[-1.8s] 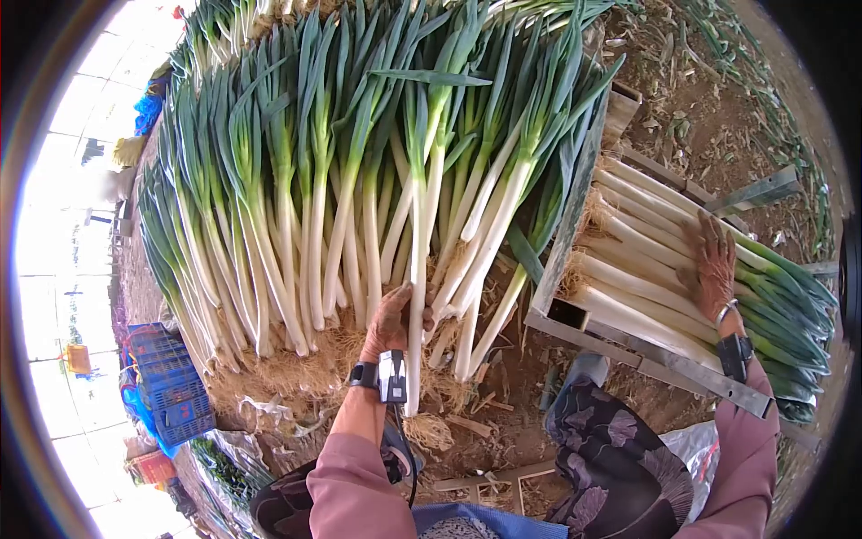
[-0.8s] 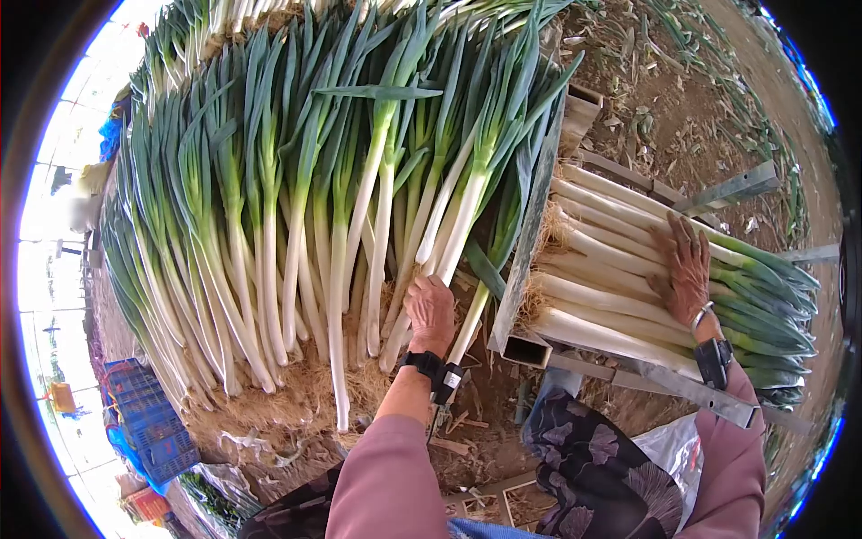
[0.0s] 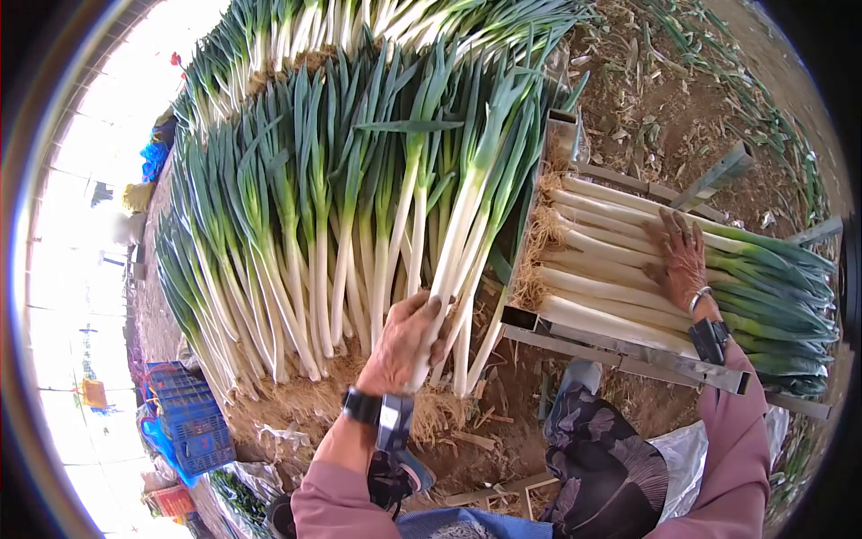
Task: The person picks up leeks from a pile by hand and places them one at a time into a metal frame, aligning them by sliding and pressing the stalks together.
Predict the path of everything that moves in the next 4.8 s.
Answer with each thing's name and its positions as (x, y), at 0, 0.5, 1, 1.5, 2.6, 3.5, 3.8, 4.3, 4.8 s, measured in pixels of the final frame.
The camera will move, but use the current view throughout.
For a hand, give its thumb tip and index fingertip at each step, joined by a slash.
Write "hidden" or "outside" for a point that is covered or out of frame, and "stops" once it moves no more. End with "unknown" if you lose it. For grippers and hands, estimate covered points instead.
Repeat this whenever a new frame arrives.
long slender leek: (381, 249) (381, 249) (381, 249) (381, 249) (381, 249) (342, 283) (297, 299) (297, 299) hidden
thick leek: (470, 195) (666, 157) (753, 320) (649, 235) (187, 370) (211, 369) (213, 363) (216, 366) (227, 395)
leek with curved root end: hidden hidden hidden hidden hidden hidden (370, 251) (359, 246) (311, 387)
left hand: (436, 299)/(447, 310) (524, 340)/(490, 295) (666, 322)/(693, 290) (492, 333)/(478, 295) (254, 433)/(266, 429) (260, 438)/(273, 433) (262, 442)/(273, 438) (261, 448)/(275, 442) (280, 478)/(282, 467)
right hand: (648, 268)/(648, 224) (648, 265)/(652, 225) (645, 265)/(649, 226) (649, 263)/(649, 223) (462, 348)/(463, 289) (421, 346)/(406, 302) (386, 319)/(368, 290) (366, 290)/(379, 280) (323, 457)/(342, 444)

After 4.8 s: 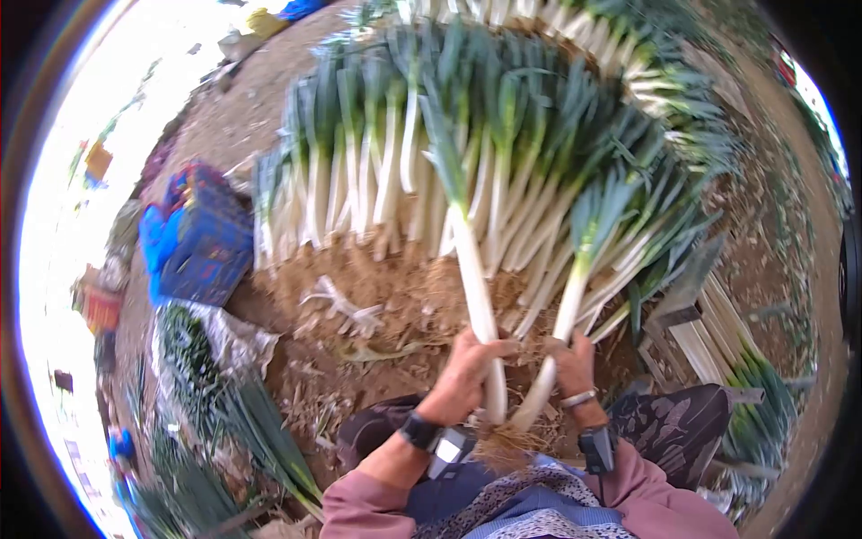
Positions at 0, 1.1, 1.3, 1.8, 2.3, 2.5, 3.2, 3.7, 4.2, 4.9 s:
thick leek: (462, 229) (254, 461) (241, 475) (280, 495) hidden hidden hidden hidden hidden hidden
leek with curved root end: (579, 276) (225, 477) (220, 483) (268, 495) hidden hidden hidden hidden hidden hidden
broad-leaved leek: (501, 175) (501, 175) (501, 175) (501, 175) (501, 175) (501, 175) (501, 175) (528, 169) (600, 230) (601, 240)
left hand: (519, 342)/(511, 334) outside/(289, 529) (301, 534)/(281, 526) (265, 507)/(241, 504) (490, 292)/(489, 257) (502, 274)/(501, 266) (548, 265)/(556, 267) (536, 250)/(544, 257) (530, 252)/(539, 255) (488, 241)/(498, 242)
right hand: (544, 342)/(550, 339) (309, 514)/(297, 478) (441, 442)/(431, 430) (579, 390)/(579, 383) (575, 375)/(574, 367) (588, 336)/(588, 337) (504, 224)/(523, 209) (532, 225)/(531, 228) (571, 264)/(567, 272) (502, 211)/(520, 211)

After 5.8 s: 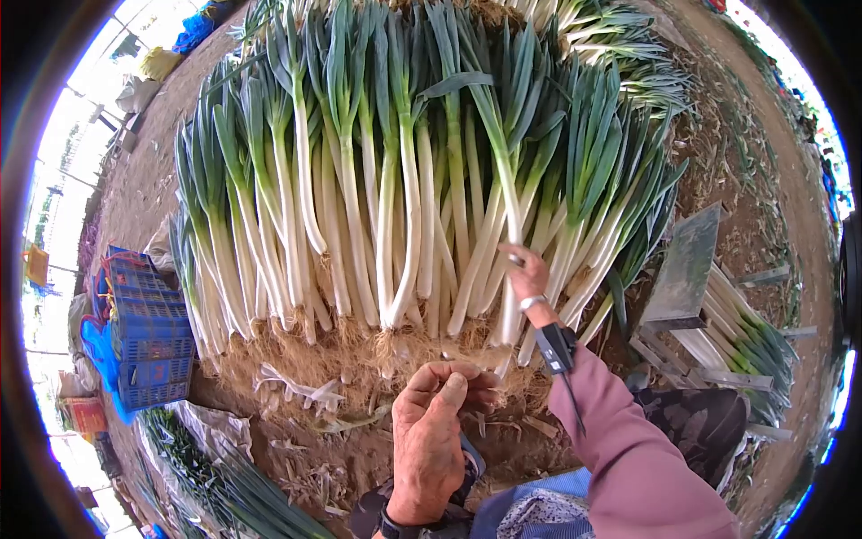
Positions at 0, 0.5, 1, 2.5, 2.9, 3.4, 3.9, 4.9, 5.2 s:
broad-leaved leek: (572, 236) (572, 236) (572, 236) outside outside outside hidden hidden hidden
long curved leek: (508, 186) (505, 222) (505, 222) (505, 222) (505, 222) (505, 222) (505, 222) (573, 211) (571, 210)
pale-stemmed leek: hidden hidden hidden hidden hidden hidden (493, 233) (496, 196) (505, 205)
left hand: (458, 376)/(475, 370) (479, 384)/(491, 378) (489, 424)/(501, 417) outside outside outside (398, 321)/(385, 304) (487, 290)/(463, 275) (505, 298)/(486, 283)
right hand: (507, 263)/(499, 249) (541, 277)/(559, 272) (552, 303)/(550, 290) (590, 429)/(579, 424) (570, 447)/(563, 444) (569, 413)/(566, 410) (535, 320)/(539, 317) (586, 314)/(581, 321) (580, 307)/(568, 314)

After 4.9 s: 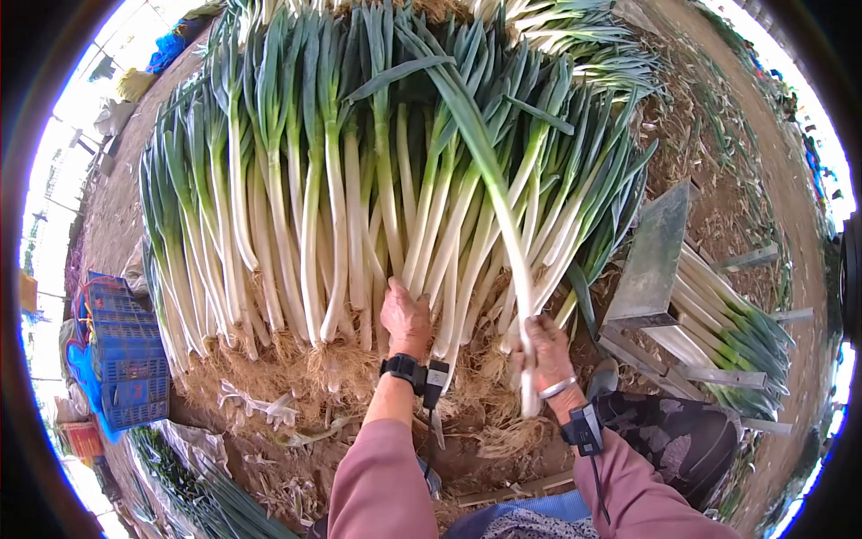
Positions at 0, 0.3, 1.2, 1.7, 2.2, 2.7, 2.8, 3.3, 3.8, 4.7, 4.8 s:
long curved leek: (501, 202) (489, 201) outside hidden (798, 394) (746, 355) (742, 355) (728, 358) stops
pale-stemmed leek: (427, 195) (435, 205) (521, 524) hidden (799, 358) (736, 332) (731, 330) (746, 325) (745, 276) (724, 284) (725, 287)
thick straight leek: (443, 195) (454, 206) outside hidden (790, 365) (756, 347) (751, 344) (751, 330) stops
left hand: (424, 297)/(397, 282) (440, 304)/(420, 290) outside outside (733, 374)/(778, 343) (678, 301)/(702, 293) (674, 299)/(697, 289) (682, 291)/(694, 280) (699, 235)/(703, 230) (678, 236)/(679, 232) (676, 237)/(677, 235)
right hand: (527, 318)/(524, 326) (513, 312)/(501, 320) (519, 446)/(458, 435) unknown

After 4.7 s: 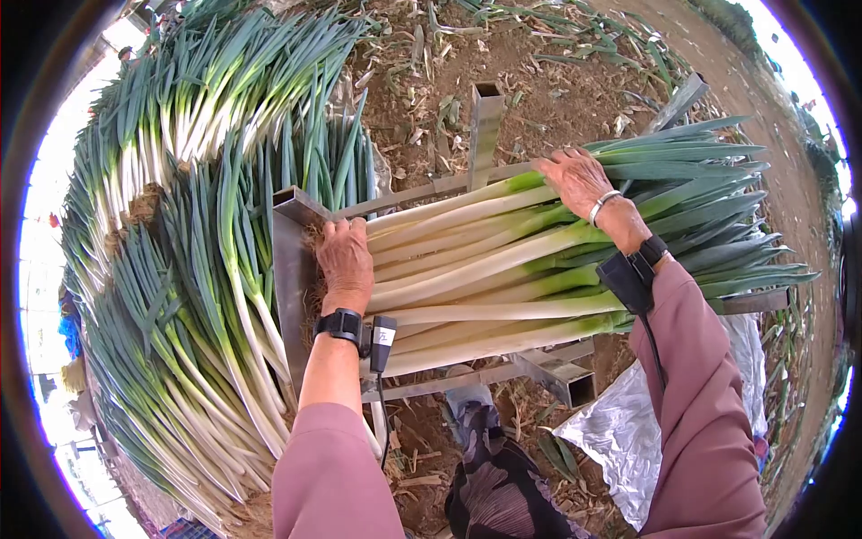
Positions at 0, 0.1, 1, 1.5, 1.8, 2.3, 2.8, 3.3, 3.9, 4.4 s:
thick straight leek: (559, 240) (559, 240) (559, 240) (551, 252) (580, 254) (646, 332) (588, 418) (622, 310) (579, 330) (554, 329)
left hand: (357, 236)/(360, 226) (356, 239)/(361, 231) (352, 268)/(359, 240) (413, 357)/(410, 323) (408, 340)/(405, 305) (411, 376)/(409, 348) (301, 518)/(266, 506) (433, 358)/(421, 332) (410, 372)/(411, 355) (414, 376)/(410, 361)
right hand: (553, 177)/(538, 163) (555, 185)/(543, 173) (619, 269)/(613, 245) (609, 240)/(591, 220) (630, 252)/(608, 228) (679, 326)/(685, 284) (686, 318)/(686, 300) (693, 295)/(693, 263) (625, 328)/(632, 298) (549, 305)/(543, 289)

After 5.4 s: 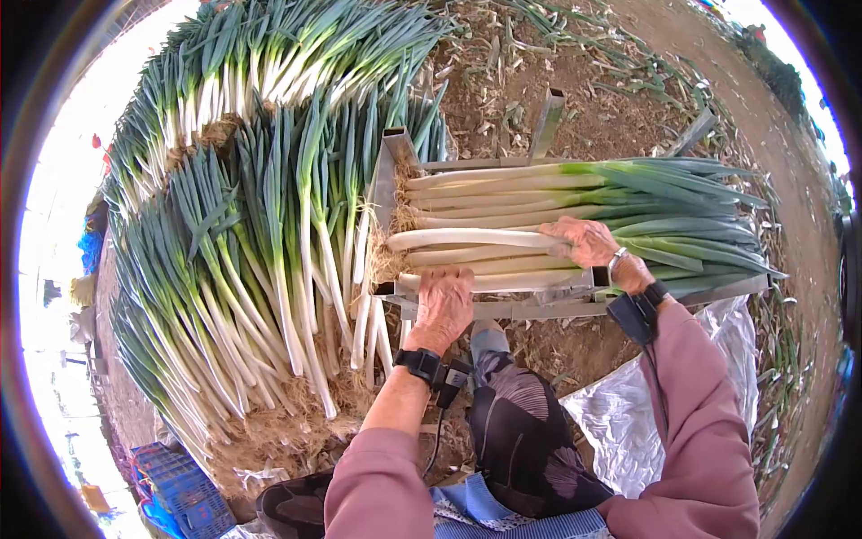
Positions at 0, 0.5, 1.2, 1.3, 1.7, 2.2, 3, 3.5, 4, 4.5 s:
long curved leek: (555, 243) (606, 254) (554, 253) (554, 253) (554, 253) hidden hidden hidden hidden hidden
stout white leek: hidden hidden (282, 266) (282, 266) (282, 266) (282, 266) (281, 271) (253, 319) (220, 333) (263, 325)
long white leek: hidden hidden (301, 233) hidden hidden hidden (310, 278) (284, 299) (246, 319) (290, 312)
slim leek: hidden hidden hidden hidden hidden hidden hidden hidden (291, 327) (243, 334)
left hand: (464, 295)/(465, 281) (463, 268)/(452, 262) (461, 274)/(452, 275) (461, 276)/(451, 273) (323, 401)/(321, 372) (207, 405)/(215, 402) (289, 355)/(284, 359) (262, 425)/(274, 417) (225, 443)/(243, 436) (295, 449)/(295, 435)
right hand: (551, 248)/(543, 228) (551, 260)/(549, 257) (566, 253)/(563, 222) (564, 258)/(558, 225) (594, 204)/(590, 194) (263, 347)/(273, 330) (310, 390)/(322, 391) (267, 410)/(293, 408) (301, 378)/(319, 365) (306, 442)/(304, 439)

